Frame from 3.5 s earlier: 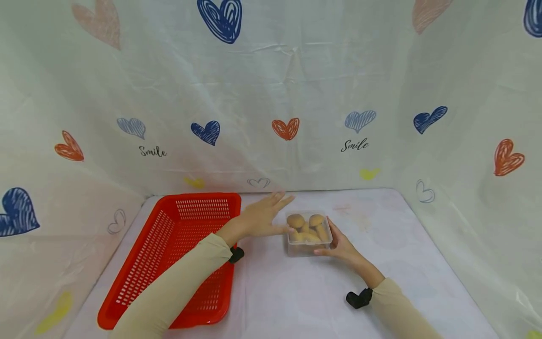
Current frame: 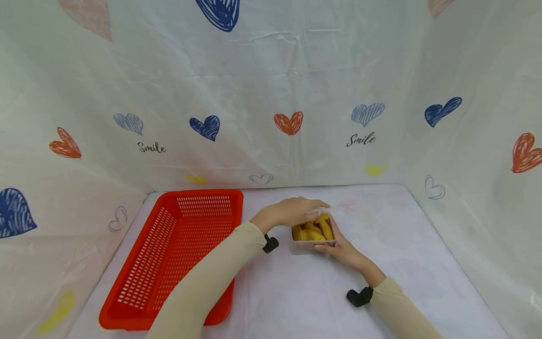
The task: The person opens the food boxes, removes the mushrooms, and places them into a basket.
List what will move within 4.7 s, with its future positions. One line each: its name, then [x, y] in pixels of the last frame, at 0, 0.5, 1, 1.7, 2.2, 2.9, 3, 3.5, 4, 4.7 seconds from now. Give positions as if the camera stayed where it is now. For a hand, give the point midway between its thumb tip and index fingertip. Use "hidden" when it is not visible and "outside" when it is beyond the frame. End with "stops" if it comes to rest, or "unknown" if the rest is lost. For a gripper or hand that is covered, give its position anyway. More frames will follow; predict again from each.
clear plastic hinged box lid: [311, 208] [310, 195] [308, 191] [308, 192] [306, 194] [305, 198] [305, 199] [305, 195] stops
left hand: [324, 213] [310, 191] [295, 179] [287, 182] [285, 190] [285, 201] [285, 201] [285, 195] [298, 196] [302, 216]

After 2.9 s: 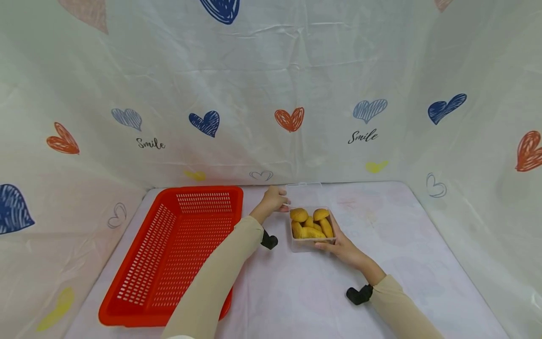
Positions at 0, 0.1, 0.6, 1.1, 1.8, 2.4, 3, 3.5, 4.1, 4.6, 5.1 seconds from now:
yellow mushroom: [298, 221] [298, 221] [298, 221] [298, 221] [298, 221] [297, 223] [297, 224] [297, 223] [299, 216] [291, 202] [248, 191]
left hand: [286, 198] [286, 198] [286, 193] [298, 194] [303, 214] [301, 219] [301, 220] [302, 219] [304, 213] [294, 195] [249, 184]

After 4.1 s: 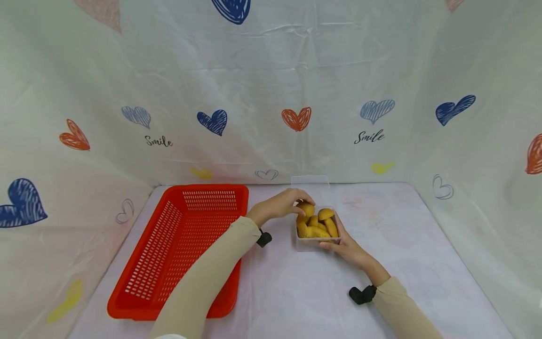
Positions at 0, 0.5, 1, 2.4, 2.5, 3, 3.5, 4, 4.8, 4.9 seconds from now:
yellow mushroom: [305, 215] [298, 200] [256, 189] [217, 225] stops
left hand: [309, 212] [300, 194] [256, 183] [214, 218] [214, 216] [224, 204] [255, 198] [285, 209] [312, 226] [313, 228]

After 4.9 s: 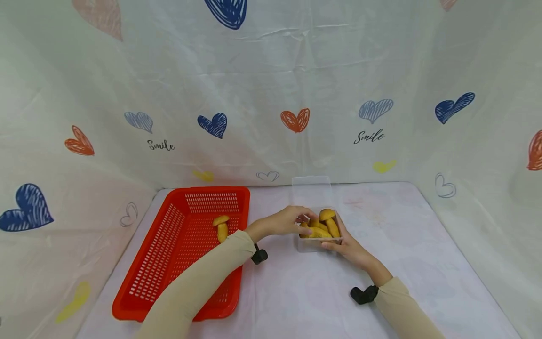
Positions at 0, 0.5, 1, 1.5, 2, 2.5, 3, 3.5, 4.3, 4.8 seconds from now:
yellow mushroom: [316, 233] [314, 232] [315, 231] [314, 221] [297, 208] [266, 199] [233, 198] [212, 201] [206, 215] [207, 216]
left hand: [314, 228] [312, 235] [312, 235] [310, 223] [291, 210] [259, 200] [227, 200] [205, 203] [200, 217] [200, 216]

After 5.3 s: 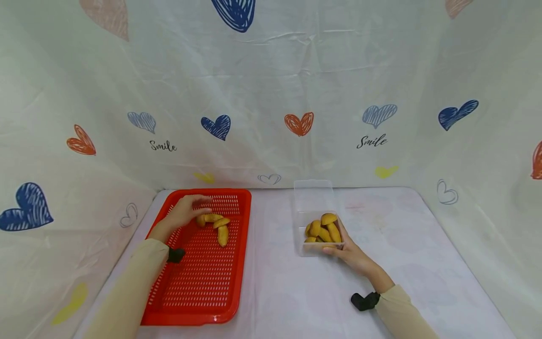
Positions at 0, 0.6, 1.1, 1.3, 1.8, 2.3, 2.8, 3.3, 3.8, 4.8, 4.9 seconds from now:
yellow mushroom: [320, 232] [320, 232] [320, 232] [320, 232] [320, 232] [321, 231] [322, 230] [319, 225] [308, 212] [237, 201] [231, 201]
left hand: [208, 207] [247, 194] [287, 201] [300, 209] [316, 223] [320, 227] [319, 229] [315, 222] [301, 210] [228, 200] [223, 200]

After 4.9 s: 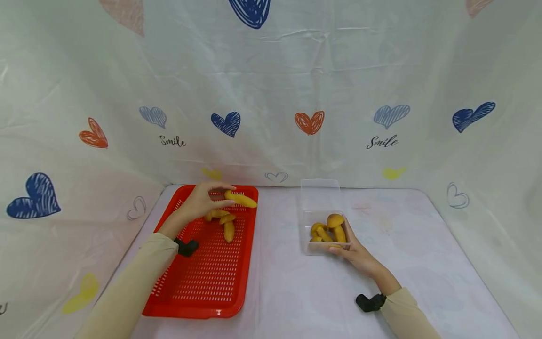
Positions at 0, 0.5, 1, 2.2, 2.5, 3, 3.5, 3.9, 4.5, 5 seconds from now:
yellow mushroom: [240, 199] [232, 204] [234, 206] stops
left hand: [231, 197] [223, 203] [224, 205] [253, 186] [277, 188] [317, 208] [333, 221] [336, 226] stops

